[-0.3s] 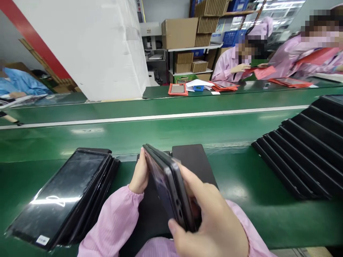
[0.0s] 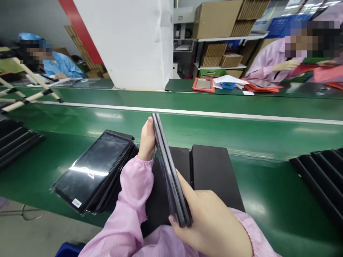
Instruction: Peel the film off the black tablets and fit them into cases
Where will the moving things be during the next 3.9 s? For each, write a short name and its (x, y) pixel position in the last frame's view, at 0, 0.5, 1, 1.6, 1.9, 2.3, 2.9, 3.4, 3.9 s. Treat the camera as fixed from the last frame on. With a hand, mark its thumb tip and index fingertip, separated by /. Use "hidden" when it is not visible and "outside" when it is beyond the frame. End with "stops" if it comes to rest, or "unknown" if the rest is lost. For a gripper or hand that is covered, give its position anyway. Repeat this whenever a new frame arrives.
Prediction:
grey tablet in clear film: (173, 171) (173, 163) (173, 164) (172, 162) (172, 161) (172, 166) (175, 177) (183, 174) (184, 178)
grey tablet in clear film: (165, 173) (165, 165) (165, 165) (165, 164) (165, 163) (165, 168) (167, 179) (173, 174) (175, 177)
left hand: (150, 115)/(159, 122) (154, 117)/(162, 121) (155, 119)/(165, 121) (155, 117)/(165, 121) (155, 117)/(164, 123) (154, 117)/(164, 122) (154, 124)/(167, 121) (169, 137)/(182, 127) (176, 147)/(188, 132)
right hand: (178, 216)/(169, 168) (178, 221)/(165, 167) (176, 224)/(166, 183) (182, 217)/(164, 170) (182, 211)/(166, 172) (179, 232)/(167, 170) (176, 186)/(168, 157) (183, 165)/(181, 136) (183, 172)/(183, 129)

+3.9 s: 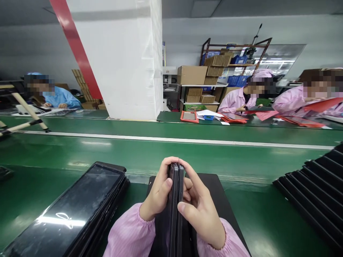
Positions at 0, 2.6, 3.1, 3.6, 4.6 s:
grey tablet in clear film: (180, 211) (180, 196) (183, 195) (184, 192) (169, 208)
grey tablet in clear film: (171, 211) (172, 198) (174, 197) (174, 193) hidden
right hand: (178, 205)/(175, 160) (183, 232)/(174, 173) (181, 232)/(174, 172) (180, 231)/(172, 174) (181, 201)/(179, 195)

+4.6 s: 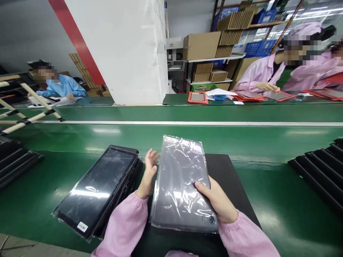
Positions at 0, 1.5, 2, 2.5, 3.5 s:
grey tablet in clear film: (183, 184) (184, 174) (176, 171) (170, 174) hidden
left hand: (154, 167)/(159, 158) (175, 190)/(175, 185) unknown

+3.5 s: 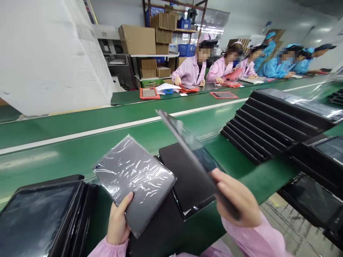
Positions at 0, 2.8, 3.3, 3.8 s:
grey tablet in clear film: (135, 183) (148, 181) (137, 185) (149, 179)
left hand: (132, 190)/(127, 183) (133, 217)/(130, 207) (129, 210)/(126, 206) (131, 201)/(130, 184)

